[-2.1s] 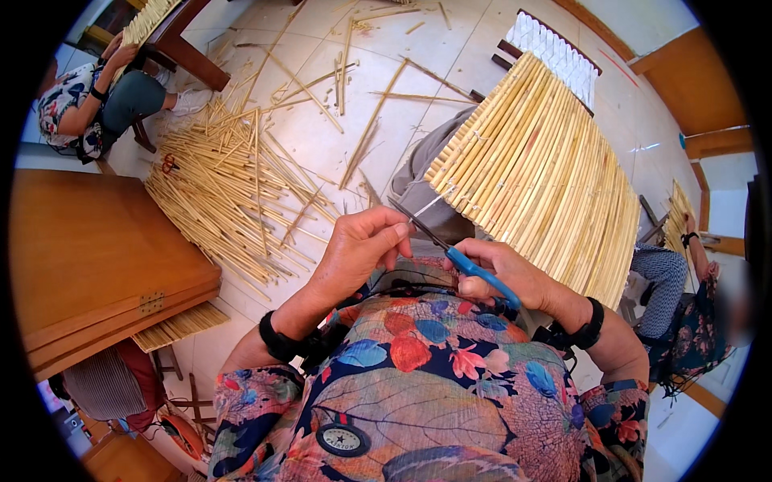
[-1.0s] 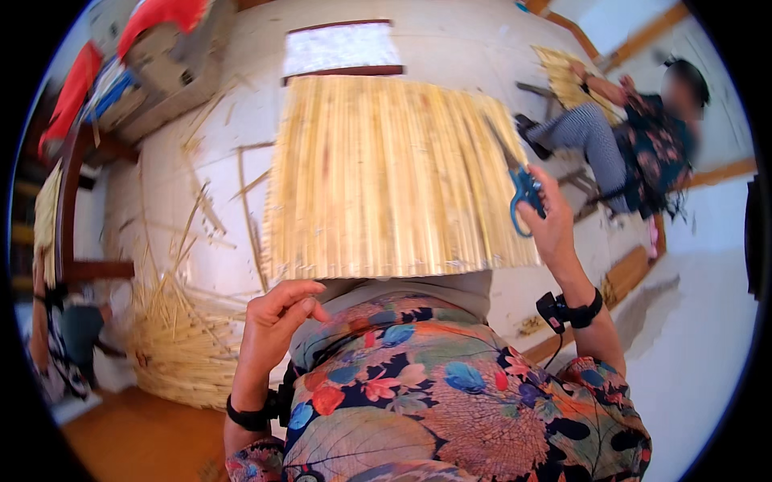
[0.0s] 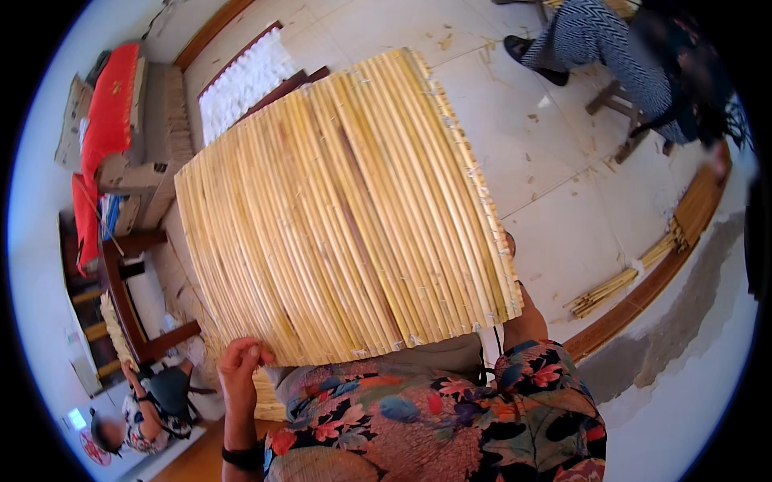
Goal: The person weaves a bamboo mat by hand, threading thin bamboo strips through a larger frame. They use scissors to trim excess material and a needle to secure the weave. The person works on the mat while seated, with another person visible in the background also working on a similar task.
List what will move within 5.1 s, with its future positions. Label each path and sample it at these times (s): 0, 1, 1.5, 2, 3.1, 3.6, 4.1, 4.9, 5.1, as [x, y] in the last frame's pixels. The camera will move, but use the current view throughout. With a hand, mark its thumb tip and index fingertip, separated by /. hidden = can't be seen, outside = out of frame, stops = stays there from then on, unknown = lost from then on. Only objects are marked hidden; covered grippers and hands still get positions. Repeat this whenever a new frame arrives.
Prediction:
thin white string: hidden hidden [281, 362] [262, 337] [251, 339] [254, 349] [255, 341] stops
woven bamboo mat: [350, 214] [275, 233] [275, 233] [275, 233] [275, 233] [267, 236] [277, 231] stops
left hand: [255, 346]/[259, 341] [281, 357]/[265, 321] [281, 362]/[271, 331] [267, 357]/[263, 350] [246, 348]/[259, 347] [261, 340]/[271, 344] [259, 348]/[258, 343] stops
right hand: [489, 240]/[498, 226] [280, 377]/[268, 378] [280, 365]/[265, 359] [271, 327]/[271, 324] [239, 324]/[241, 320] [258, 372]/[254, 369] [251, 339]/[252, 333] stops

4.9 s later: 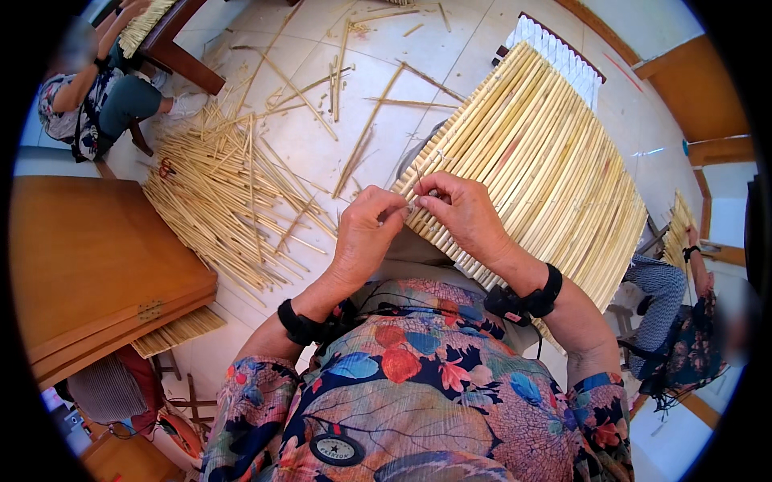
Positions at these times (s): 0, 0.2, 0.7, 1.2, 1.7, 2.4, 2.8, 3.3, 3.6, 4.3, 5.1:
right hand: [420, 201]/[420, 193] [420, 203]/[419, 195] [419, 202]/[416, 195] [418, 200]/[418, 194] [429, 217]/[427, 207] [427, 217]/[424, 207] [423, 211]/[424, 204] [428, 220]/[429, 215] [426, 218]/[428, 210] [419, 206]/[421, 202] [430, 212]/[433, 206]

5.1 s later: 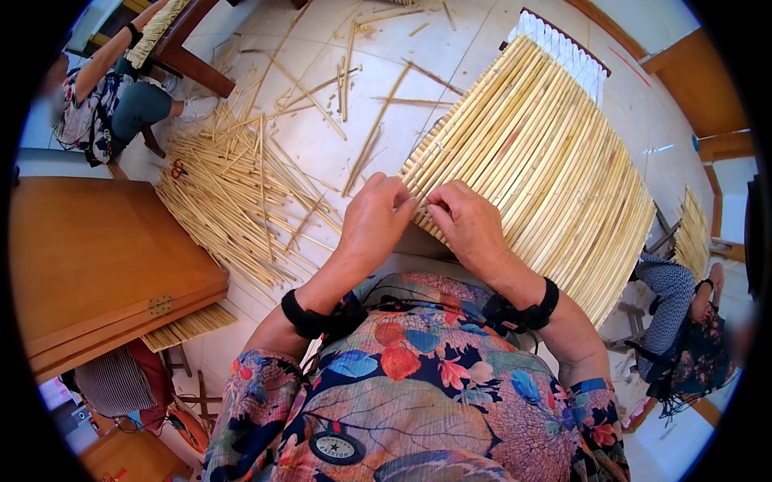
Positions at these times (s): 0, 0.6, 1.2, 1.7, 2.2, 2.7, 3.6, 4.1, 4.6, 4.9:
thin white string: [422, 205] [408, 196] [414, 202] [410, 196] [408, 195] [411, 193] [406, 203] stops
right hand: [431, 206]/[434, 201] [415, 194]/[415, 188] [434, 209]/[431, 199] [425, 203]/[418, 195] [419, 200]/[412, 195] [421, 199]/[414, 194] [420, 208]/[420, 201] [417, 204]/[414, 199] [422, 206]/[418, 201] [418, 215]/[417, 208]

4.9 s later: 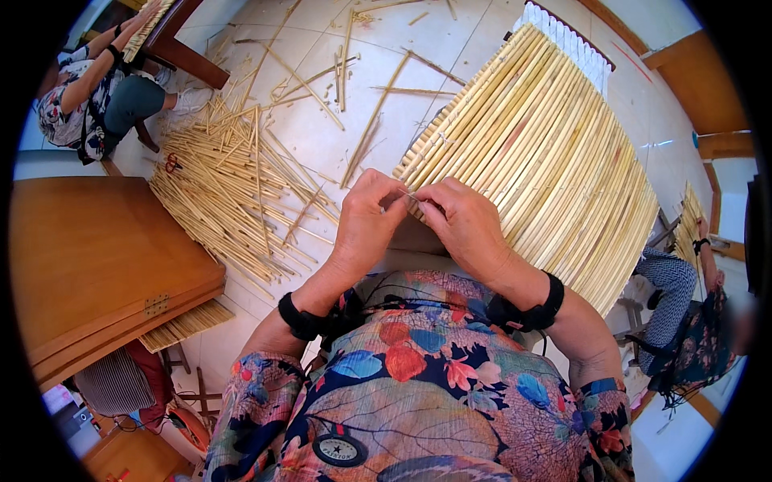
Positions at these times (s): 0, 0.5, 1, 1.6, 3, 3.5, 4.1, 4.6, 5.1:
thin white string: [411, 196] [409, 193] [409, 193] [415, 194] [422, 188] [431, 190] [422, 192] stops
right hand: [424, 208]/[423, 200] [423, 199]/[425, 197] [418, 197]/[422, 193] [433, 200]/[435, 196] [442, 185]/[440, 178] [453, 182]/[456, 178] [436, 202]/[435, 191] [426, 197]/[432, 192] [434, 194]/[439, 194]

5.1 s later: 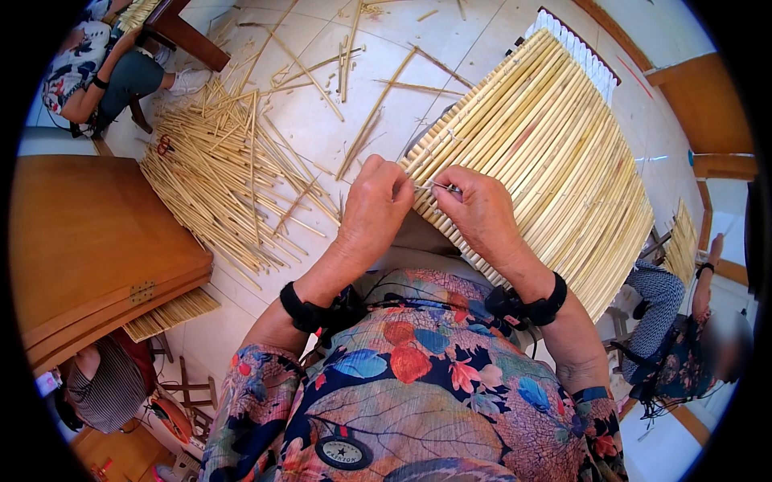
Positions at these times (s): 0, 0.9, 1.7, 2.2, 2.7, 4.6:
thin white string: [426, 186] [429, 182] [438, 180] [451, 180] [433, 181] [430, 182]
right hand: [439, 191]/[443, 191] [440, 188]/[444, 188] [453, 179]/[457, 175] [488, 171]/[486, 168] [448, 190]/[452, 185] [446, 184]/[452, 181]

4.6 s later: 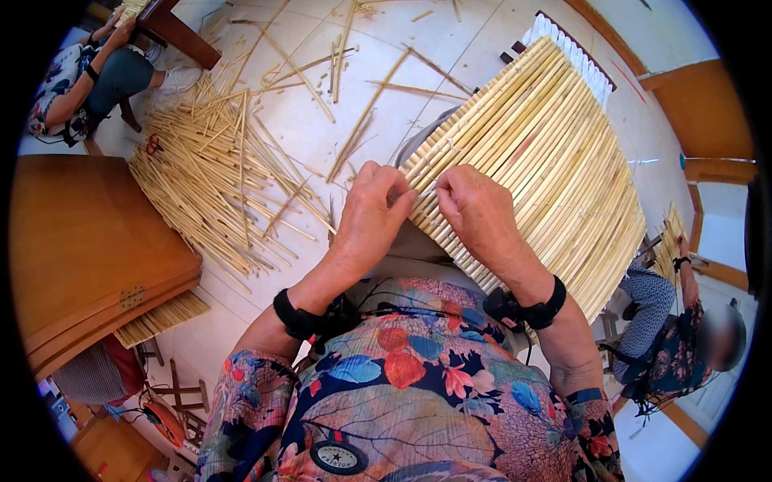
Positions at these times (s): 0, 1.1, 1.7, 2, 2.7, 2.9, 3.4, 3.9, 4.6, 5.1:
right hand: [442, 192]/[448, 189] [443, 197]/[445, 192] [439, 196]/[445, 192] [438, 195]/[444, 194] [446, 191]/[449, 186] [446, 191]/[449, 186] [452, 180]/[451, 161] [450, 194]/[451, 190] [447, 191]/[450, 187] [442, 187]/[448, 185]

